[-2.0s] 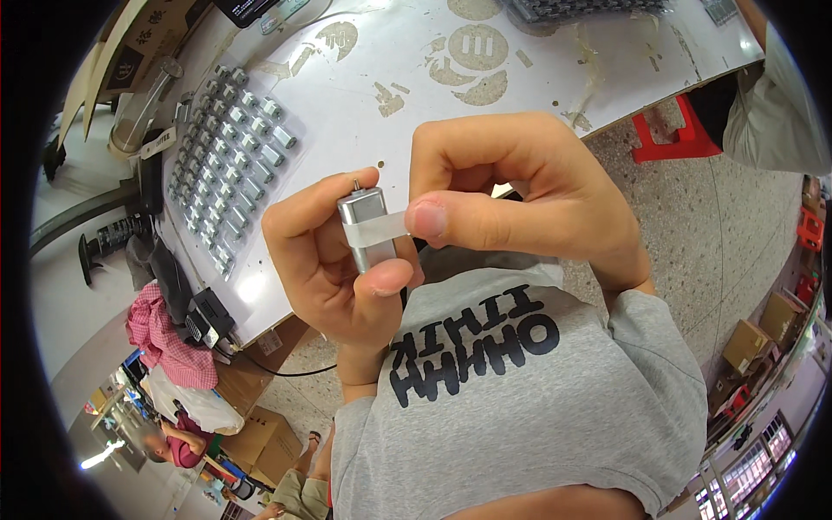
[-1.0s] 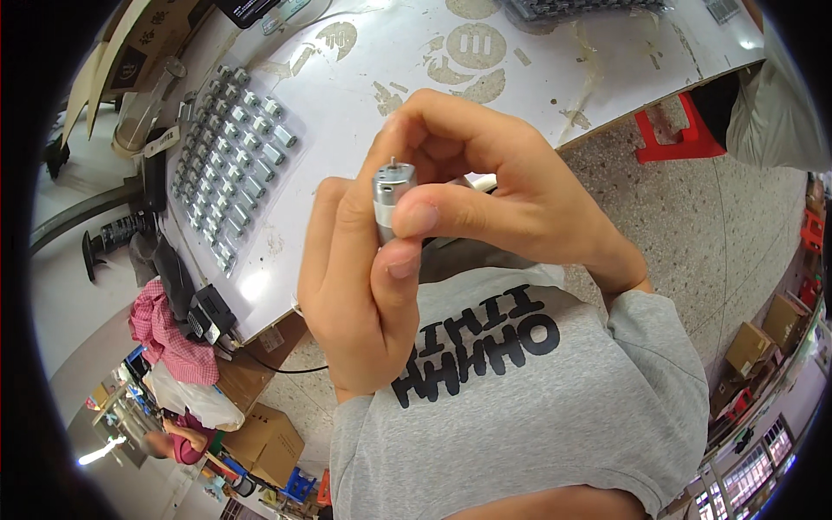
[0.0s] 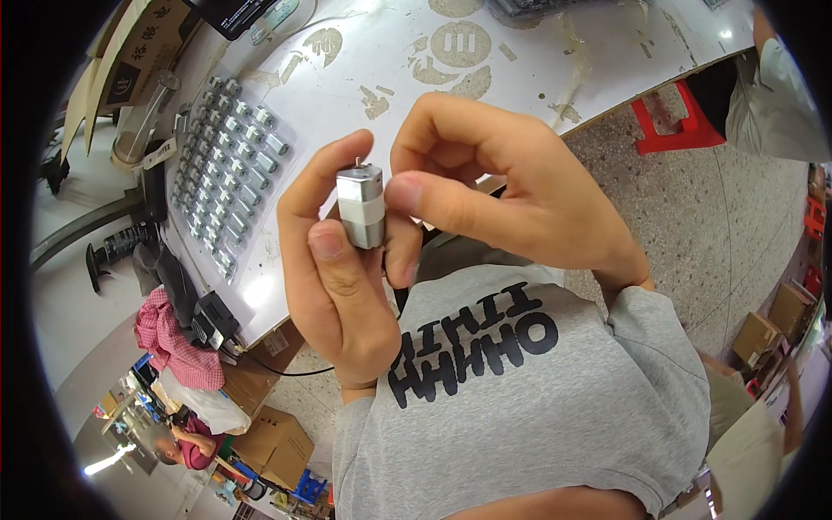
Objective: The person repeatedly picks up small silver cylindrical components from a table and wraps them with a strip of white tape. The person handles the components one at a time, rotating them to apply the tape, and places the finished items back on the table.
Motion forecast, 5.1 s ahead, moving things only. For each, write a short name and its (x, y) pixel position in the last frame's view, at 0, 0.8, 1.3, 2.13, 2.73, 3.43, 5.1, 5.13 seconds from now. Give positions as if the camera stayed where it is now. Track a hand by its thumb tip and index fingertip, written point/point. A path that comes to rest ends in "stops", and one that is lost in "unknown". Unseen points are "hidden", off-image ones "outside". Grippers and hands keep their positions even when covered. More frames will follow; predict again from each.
small silver motor: (361, 205) (393, 190) (381, 193) (380, 187) (381, 197) (385, 180) (218, 20) (212, 19)
roll of white tape: hidden hidden hidden hidden hidden (408, 109) (489, 91) (485, 92)
left hand: (305, 223)/(353, 143) (403, 212)/(360, 132) (368, 219)/(344, 144) (415, 207)/(336, 134) (400, 225)/(334, 146) (386, 203)/(393, 169) (222, 15)/(227, 8) (221, 17)/(226, 9)
right hand: (404, 199)/(411, 198) (431, 210)/(434, 196) (429, 208)/(438, 208) (428, 198)/(443, 191) (427, 210)/(431, 202) (413, 199)/(420, 203) (511, 100)/(514, 88) (511, 100)/(513, 88)

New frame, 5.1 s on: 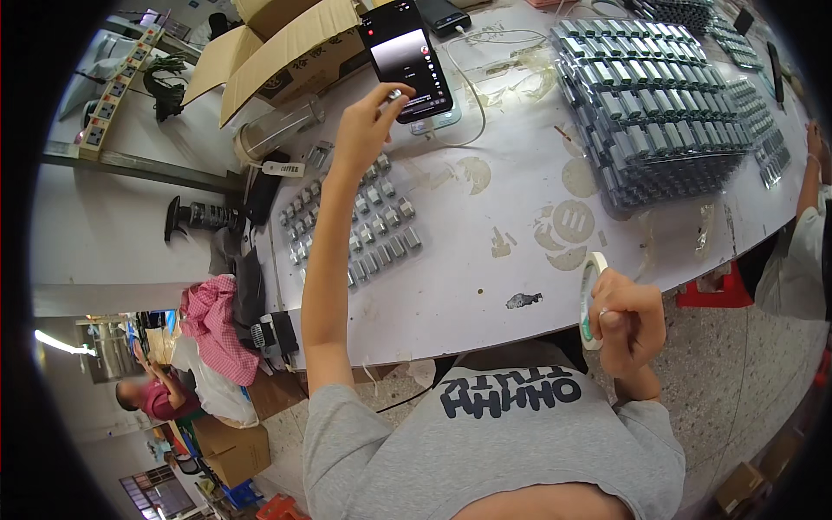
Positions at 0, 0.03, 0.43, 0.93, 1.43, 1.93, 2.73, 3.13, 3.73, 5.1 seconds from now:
small silver motor: (395, 95) (389, 90) (337, 164) (333, 301) (320, 299) (325, 293) stops
roll of white tape: (591, 302) (589, 302) (575, 306) (531, 361) (499, 365) (498, 359) hidden hidden (555, 383) (721, 338)
strip of white tape: hidden hidden hidden hidden hidden hidden hidden hidden (481, 388) (498, 298)
left hand: (403, 97)/(407, 89) (401, 97)/(405, 89) (342, 173)/(340, 153) (333, 316)/(330, 289) (323, 309)/(313, 301) (329, 311)/(324, 295) (441, 368)/(439, 351) (443, 359)/(441, 352) (442, 403)/(428, 401) unknown
right hand: (600, 310)/(605, 305) (600, 311)/(604, 305) (615, 302)/(607, 295) (589, 317)/(574, 317) (547, 319)/(536, 321) (533, 302)/(521, 303) (458, 358)/(440, 301) (461, 367)/(439, 315) (551, 363)/(548, 342) (728, 323)/(728, 324)

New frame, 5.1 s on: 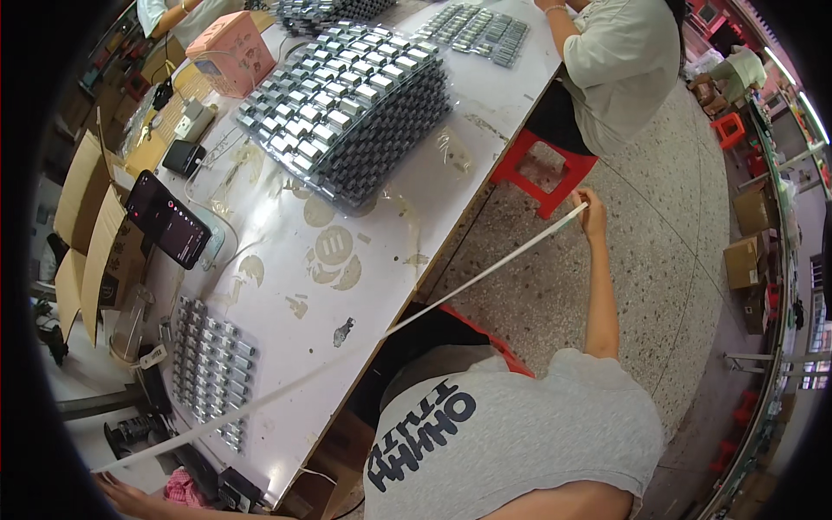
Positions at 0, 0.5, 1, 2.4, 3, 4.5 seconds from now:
small silver motor: (235, 419) (235, 419) (235, 419) (235, 419) hidden (323, 387)
roll of white tape: (580, 205) (526, 94) (491, 98) (497, 102) stops
strip of white tape: (370, 343) (295, 246) (357, 404) (276, 432) (357, 337) (369, 326)
right hand: (573, 190)/(576, 190) (547, 89)/(546, 84) (511, 99)/(491, 79) (284, 437)/(278, 432) (296, 439)/(292, 439) (340, 400)/(336, 405)

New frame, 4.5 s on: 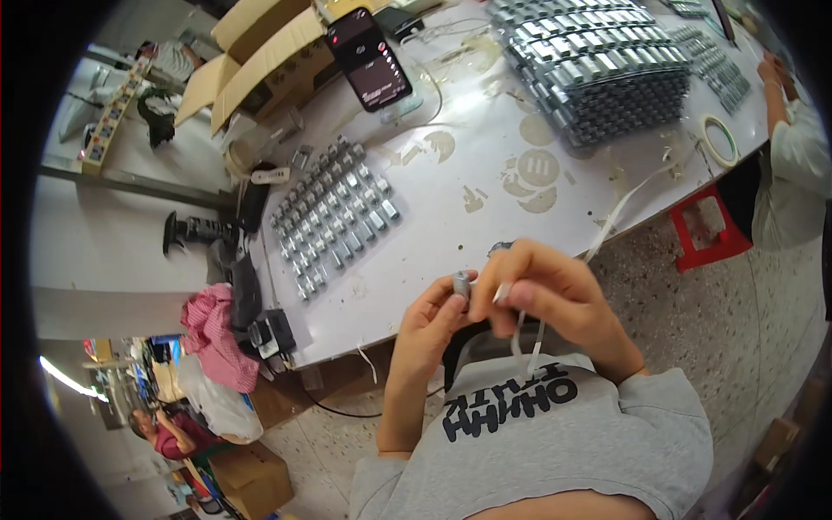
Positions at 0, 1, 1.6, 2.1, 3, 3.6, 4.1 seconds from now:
small silver motor: (462, 286) (433, 332) (446, 335) (450, 308) (444, 318) (459, 288) (457, 288)
strip of white tape: (595, 247) (516, 269) (527, 260) (539, 263) (547, 267) (519, 252) (513, 247)
left hand: (458, 296)/(468, 275) (473, 350)/(414, 318) (481, 356)/(430, 321) (476, 331)/(431, 299) (451, 346)/(425, 300) (473, 309)/(451, 268) (479, 304)/(459, 263)
right hand: (515, 303)/(504, 306) (442, 357)/(464, 344) (453, 361)/(481, 345) (451, 324)/(477, 314) (458, 320)/(471, 322) (470, 290)/(469, 280) (472, 268)/(469, 278)

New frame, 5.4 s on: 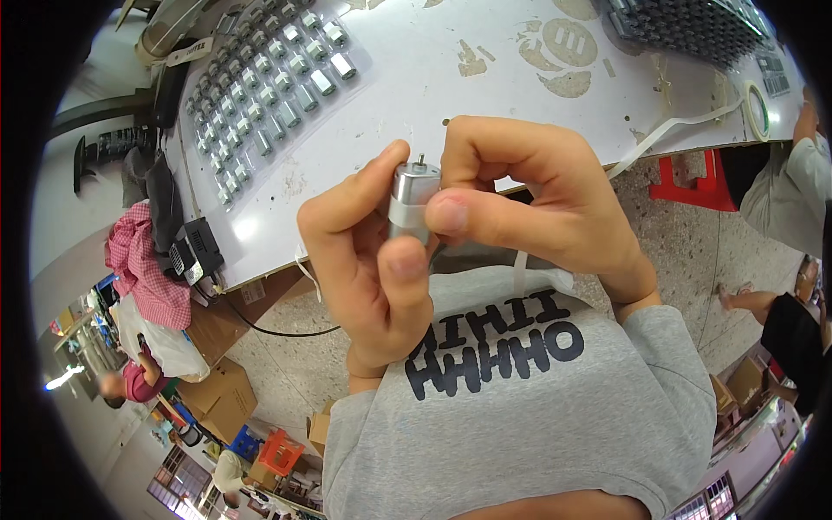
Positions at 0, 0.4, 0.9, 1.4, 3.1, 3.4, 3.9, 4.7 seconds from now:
small silver motor: (413, 203) (430, 198) (476, 216) (479, 241) (484, 242) (398, 222) (215, 377) (372, 261)
strip of white tape: (621, 165) (634, 168) (680, 186) (679, 176) (670, 206) (682, 205) (767, 320) (677, 281)
left hand: (418, 249)/(381, 158) (436, 223)/(388, 141) (509, 259)/(444, 150) (498, 265)/(476, 185) (462, 259)/(475, 210) (389, 237)/(346, 168) (263, 428)/(140, 323) (369, 308)/(354, 189)
right hand: (439, 216)/(471, 214) (472, 231)/(477, 214) (533, 240)/(530, 237) (532, 245)/(528, 250) (527, 258)/(524, 235) (464, 260)/(459, 237) (279, 471)/(282, 416) (397, 287)/(404, 288)

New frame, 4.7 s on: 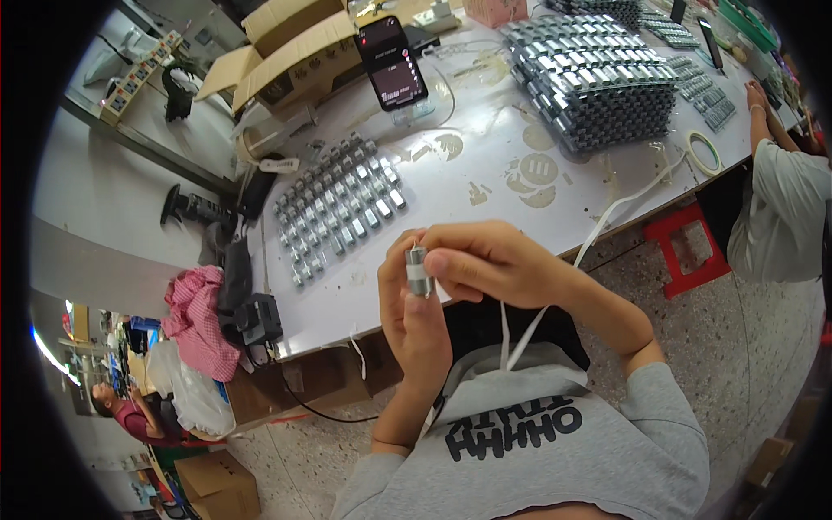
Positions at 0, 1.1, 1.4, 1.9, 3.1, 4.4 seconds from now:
small silver motor: (419, 272) (439, 251) (441, 250) (452, 240) (472, 247) (449, 250)
strip of white tape: (585, 247) (550, 210) (556, 213) (557, 212) (576, 196) (563, 203)
left hand: (415, 291)/(412, 239) (452, 268)/(422, 227) (461, 271)/(419, 228) (472, 263)/(430, 208) (462, 260)/(457, 220) (465, 268)/(423, 216)
right hand: (431, 260)/(435, 281) (453, 237)/(460, 243) (456, 240)/(461, 240) (467, 229)/(460, 243) (495, 258)/(500, 251) (469, 258)/(475, 253)

